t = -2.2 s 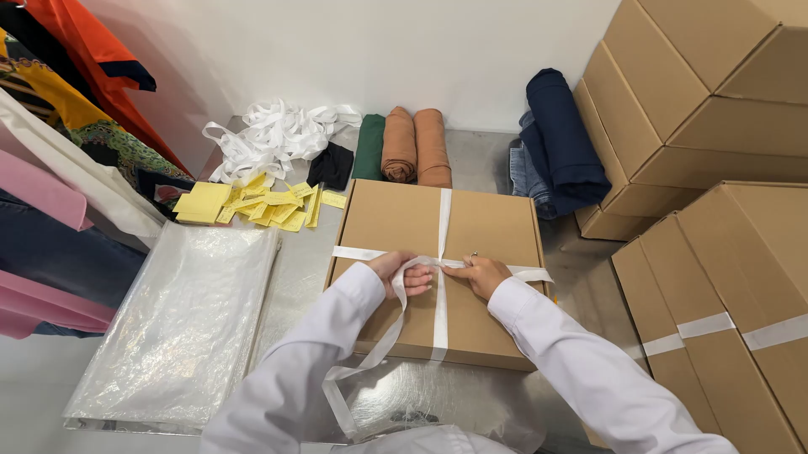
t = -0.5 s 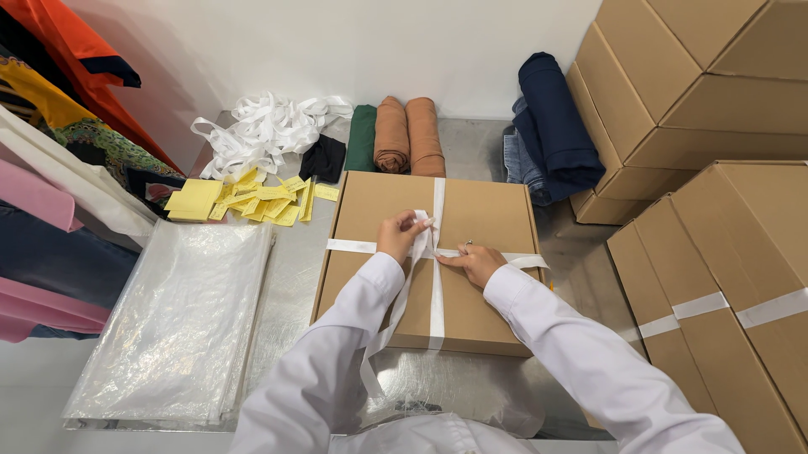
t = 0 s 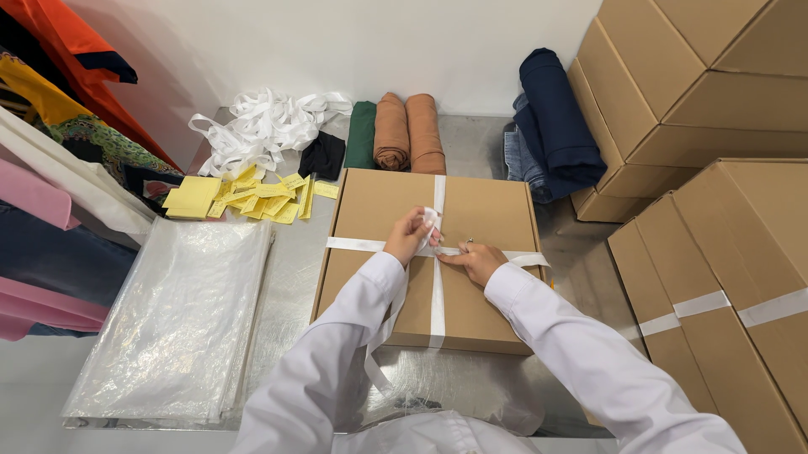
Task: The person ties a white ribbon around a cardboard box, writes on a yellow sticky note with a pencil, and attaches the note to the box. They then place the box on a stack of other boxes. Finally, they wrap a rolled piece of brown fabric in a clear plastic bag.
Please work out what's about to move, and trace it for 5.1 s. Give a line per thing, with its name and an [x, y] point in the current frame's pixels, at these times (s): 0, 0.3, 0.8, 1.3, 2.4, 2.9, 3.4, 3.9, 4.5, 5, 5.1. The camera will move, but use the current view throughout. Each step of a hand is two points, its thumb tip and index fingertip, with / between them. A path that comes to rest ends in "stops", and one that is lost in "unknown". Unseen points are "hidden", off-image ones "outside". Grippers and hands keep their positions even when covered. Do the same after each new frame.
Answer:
left hand: [433, 221]/[436, 212] [436, 237]/[445, 231] [437, 235]/[444, 226] [432, 233]/[440, 223] [434, 233]/[433, 232] [430, 234]/[428, 222] [431, 233]/[435, 236] [438, 240]/[436, 238] [434, 240]/[430, 235] [435, 247]/[440, 231] [434, 246]/[439, 230]
right hand: [462, 258]/[438, 260] [463, 258]/[439, 258] [468, 250]/[474, 238] [467, 228]/[462, 234] [455, 210]/[448, 209] [451, 212]/[449, 210] [446, 226]/[457, 216] [438, 233]/[442, 223] [445, 238]/[450, 227] [433, 242]/[433, 228] [430, 240]/[433, 227]

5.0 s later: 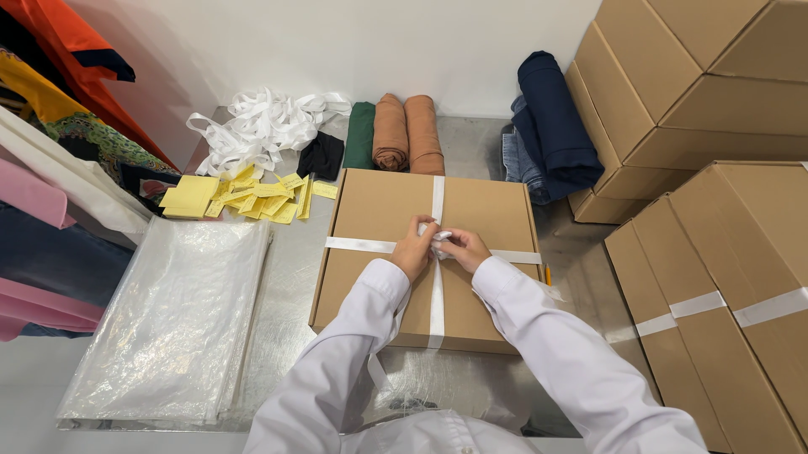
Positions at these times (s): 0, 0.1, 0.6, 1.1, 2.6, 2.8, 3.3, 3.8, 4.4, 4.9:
white ribbon: [438, 245] [438, 244] [437, 243] [436, 244] [426, 245] [421, 246] [425, 248] [431, 245] stops
left hand: [433, 250]/[437, 235] [432, 250]/[437, 234] [434, 246]/[428, 223] [426, 246]/[431, 241] [400, 229]/[398, 226] [386, 236]/[383, 235] [394, 233]/[380, 222] [395, 235]/[386, 221] [399, 231]/[393, 221] [389, 231]/[382, 220]
right hand: [431, 246]/[431, 231] [428, 244]/[431, 231] [434, 230]/[436, 222] [437, 237]/[432, 234] [457, 248]/[452, 250] [476, 242]/[468, 248] [483, 253]/[485, 219] [492, 292]/[482, 291] [478, 240]/[480, 233] [487, 237]/[488, 232]

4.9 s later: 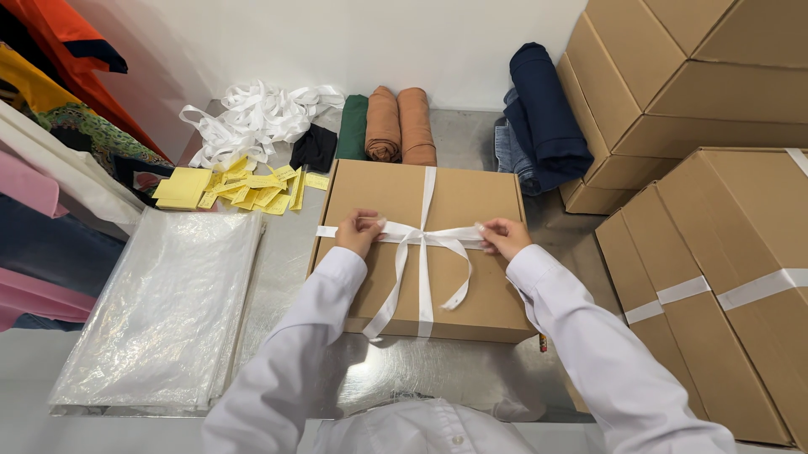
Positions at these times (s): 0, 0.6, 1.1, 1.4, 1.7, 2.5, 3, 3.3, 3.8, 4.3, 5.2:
orange pencil: [543, 339] [552, 308] [556, 295] [542, 211] [370, 188] [304, 218] stops
left hand: [381, 224]/[374, 213] [352, 233]/[348, 217] [347, 240]/[351, 221] [341, 243]/[343, 226] [338, 249]/[336, 234] [274, 222]/[269, 210] [268, 197]/[255, 178] [253, 186]/[254, 181] [249, 201]/[253, 198] [255, 231]/[249, 213] [256, 220]/[242, 224]
right hand: [479, 230]/[480, 225] [463, 208]/[461, 204] [554, 280]/[560, 262] [543, 218]/[538, 196] [393, 209]/[378, 198] [304, 213]/[305, 214] stops

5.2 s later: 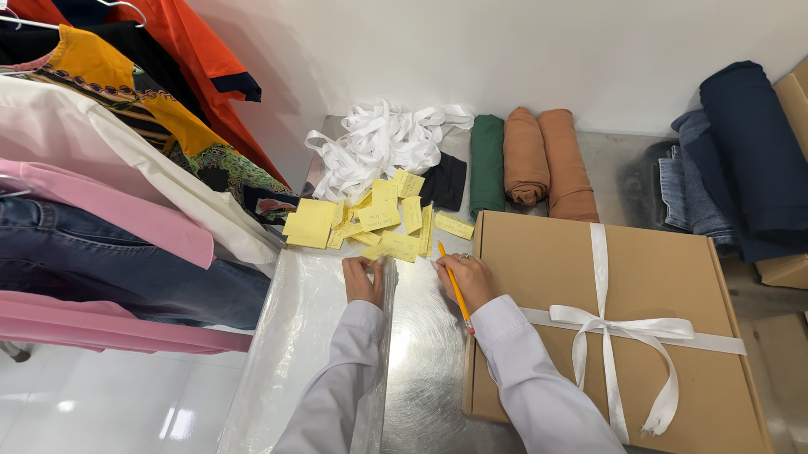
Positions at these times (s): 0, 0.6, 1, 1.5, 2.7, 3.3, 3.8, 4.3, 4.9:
orange pencil: [456, 289] [457, 288] [455, 289] [457, 290] [458, 289] [458, 286] [461, 282] [444, 310] [405, 351]
yellow sticky note: [399, 246] [399, 246] [399, 246] [399, 246] [399, 246] [395, 254] [399, 237] [389, 264] [349, 296]
folded yellow sticky note: [412, 214] [412, 214] [412, 214] [411, 213] [413, 231] stops
left hand: [381, 259]/[366, 262] [367, 225]/[355, 220] [389, 241]/[379, 230] [426, 243]/[420, 232] [393, 252]/[386, 231] [370, 249]/[370, 259] [390, 252]/[384, 243] [357, 290]/[363, 280] [334, 289]/[340, 288]
right hand: [439, 265]/[438, 268] [439, 265]/[438, 268] [440, 265]/[439, 268] [439, 265]/[439, 268] [441, 265]/[439, 267] [442, 264]/[443, 266] [443, 260]/[444, 262] [400, 264]/[409, 257] [360, 328]/[379, 301]

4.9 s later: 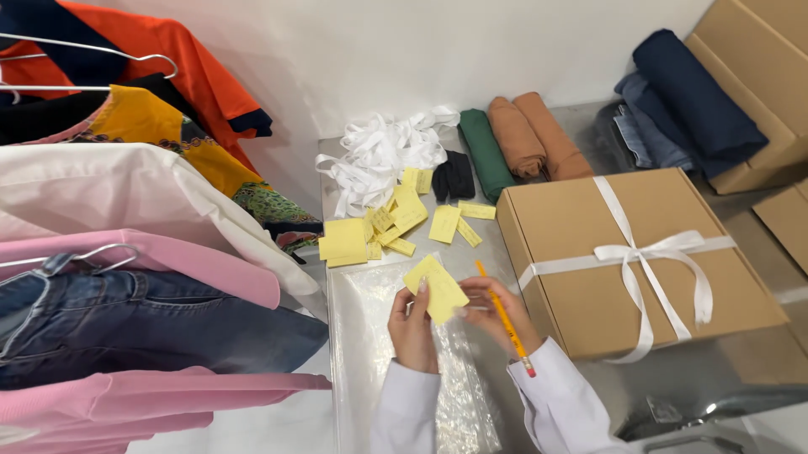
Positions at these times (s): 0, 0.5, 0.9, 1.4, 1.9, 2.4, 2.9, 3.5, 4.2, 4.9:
orange pencil: [505, 320] [611, 303] [725, 300] [747, 287] [730, 284] [733, 284] [726, 284] [716, 285] [759, 265] [731, 276]
yellow sticky note: [436, 289] [542, 285] [639, 285] [677, 279] [676, 277] [668, 282] [660, 281] [649, 279] [628, 275] [652, 271]
left hand: [423, 285]/[424, 284] [532, 295]/[497, 272] [625, 303]/[615, 272] [664, 294]/[660, 270] [675, 291]/[671, 276] [683, 292]/[670, 279] [671, 288]/[657, 277] [655, 288]/[641, 277] [618, 291]/[608, 282] [643, 287]/[630, 279]
right hand: [456, 314]/[461, 286] [561, 282]/[571, 264] [663, 299]/[670, 253] [690, 294]/[683, 243] [683, 267]/[670, 262] [686, 256]/[667, 265] [682, 256]/[665, 266] [674, 257]/[659, 266] [710, 231]/[711, 225] [691, 246]/[671, 244]

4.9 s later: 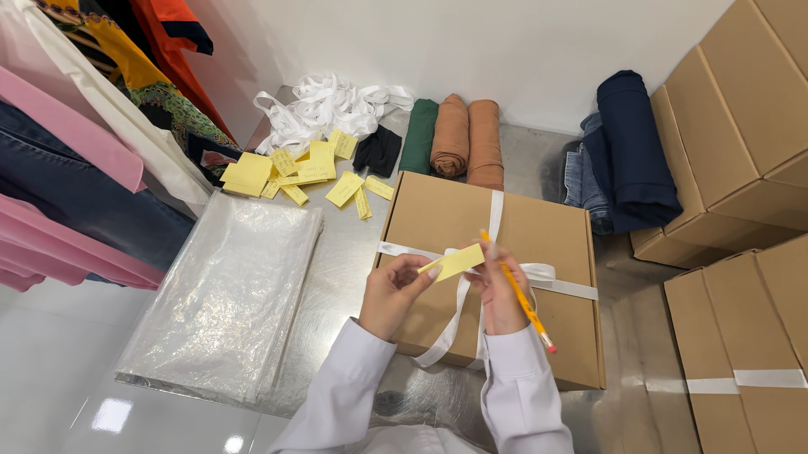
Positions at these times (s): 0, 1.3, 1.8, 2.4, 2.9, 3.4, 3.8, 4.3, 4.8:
orange pencil: [518, 291] [521, 306] [471, 321] [495, 311] [475, 291] [487, 307] [477, 298] stops
yellow sticky note: [452, 264] [466, 268] [422, 298] [424, 299] [416, 299] stops
left hand: [437, 275]/[433, 265] [454, 269]/[454, 258] [380, 289]/[383, 280] [412, 326]/[413, 317] [410, 328]/[412, 309] [405, 324]/[412, 307] stops
right hand: [489, 249]/[481, 244] [477, 257]/[485, 256] [441, 298]/[445, 295] [495, 276]/[481, 256] [417, 279]/[427, 288] [429, 285]/[436, 289] [425, 284]/[432, 300] stops

